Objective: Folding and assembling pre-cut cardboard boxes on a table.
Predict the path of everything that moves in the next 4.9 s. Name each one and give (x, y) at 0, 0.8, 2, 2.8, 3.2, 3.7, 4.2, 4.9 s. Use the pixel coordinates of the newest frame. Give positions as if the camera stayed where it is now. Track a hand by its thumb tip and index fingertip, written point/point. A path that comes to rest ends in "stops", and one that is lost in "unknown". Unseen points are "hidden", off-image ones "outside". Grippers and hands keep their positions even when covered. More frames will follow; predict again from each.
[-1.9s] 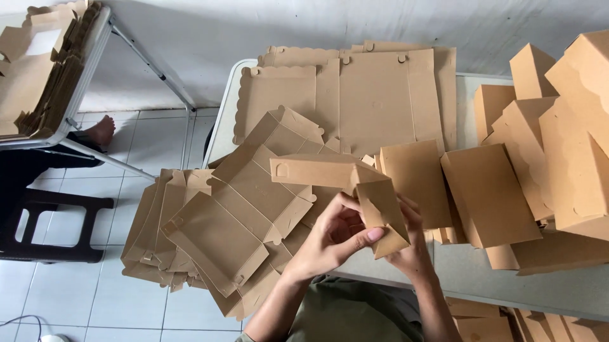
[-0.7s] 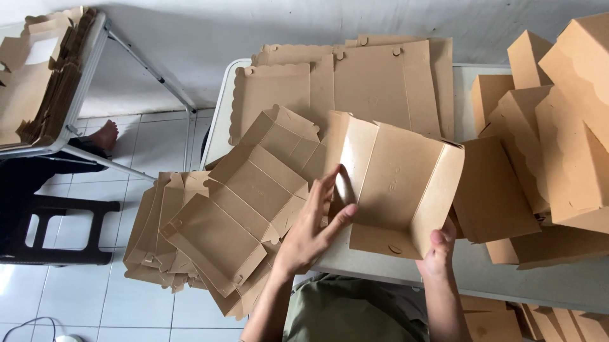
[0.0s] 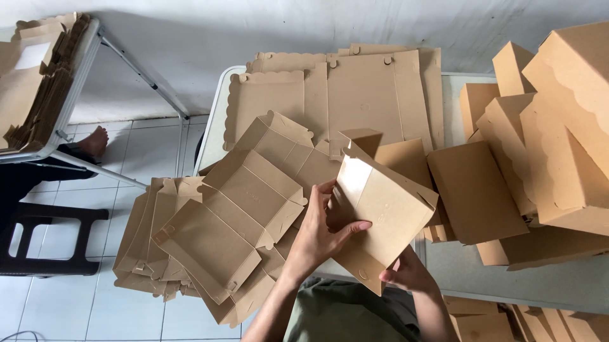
brown cardboard box with hinged lid: (381, 211) (389, 178) (346, 201) (357, 216) (358, 204) (355, 201) (356, 198) (363, 195)
left hand: (368, 227)/(338, 187) (354, 220)/(376, 214) (361, 228)/(366, 233) (353, 207)/(343, 226) (355, 208)/(351, 207) (359, 212)/(355, 211) (359, 214)/(357, 214) (367, 217)/(364, 214)
right hand: (382, 275)/(374, 227) (385, 257)/(369, 234) (371, 244)/(373, 206) (375, 237)/(379, 226) (372, 239)/(373, 231) (380, 207)/(392, 218) (379, 210)/(392, 222) (380, 213)/(399, 228)

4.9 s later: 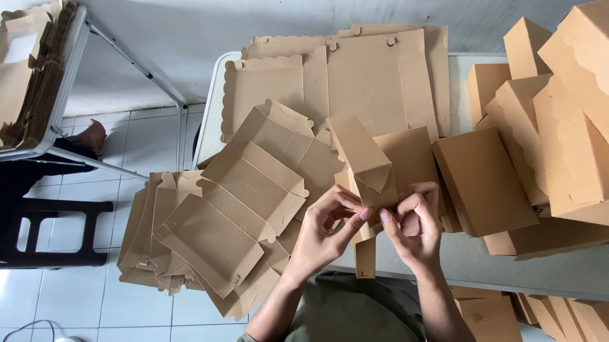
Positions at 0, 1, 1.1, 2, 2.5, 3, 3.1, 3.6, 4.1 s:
brown cardboard box with hinged lid: (365, 190) (357, 190) (359, 200) (405, 157) (384, 156) (338, 175) (356, 177) (385, 183) (369, 188)
left hand: (370, 214)/(366, 211) (373, 211)/(367, 209) (377, 210)/(369, 211) (367, 229)/(382, 226) (340, 212)/(359, 187) (358, 215)/(364, 194) (359, 226)/(366, 223) (360, 224)/(360, 218) (365, 211)/(367, 213)
right hand: (383, 209)/(403, 224) (391, 198)/(390, 200) (393, 199)/(390, 202) (507, 262)/(479, 214) (434, 215)/(462, 190) (383, 251)/(390, 222) (399, 231)/(401, 210) (405, 204)/(407, 212) (374, 211)/(381, 198)

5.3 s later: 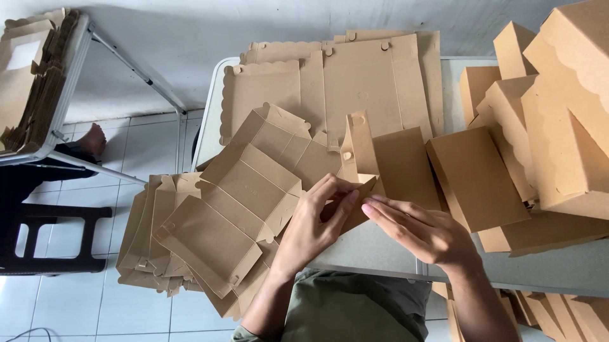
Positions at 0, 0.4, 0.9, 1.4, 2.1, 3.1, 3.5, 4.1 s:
brown cardboard box with hinged lid: (358, 176) (364, 193) (379, 162) (397, 178) (378, 179) (350, 184) (356, 195) (354, 199)
left hand: (357, 196)/(361, 192) (368, 211)/(372, 201) (397, 230)/(397, 234) (325, 218)/(294, 147) (306, 209)/(317, 159) (305, 190)/(300, 167) (324, 199)/(319, 187) (324, 204)/(315, 176)
right hand: (380, 216)/(363, 212) (384, 238)/(371, 232) (406, 233)/(408, 197) (423, 189)/(424, 179) (425, 187)/(424, 157) (394, 210)/(414, 154) (406, 187)/(400, 164) (394, 194)/(388, 182)

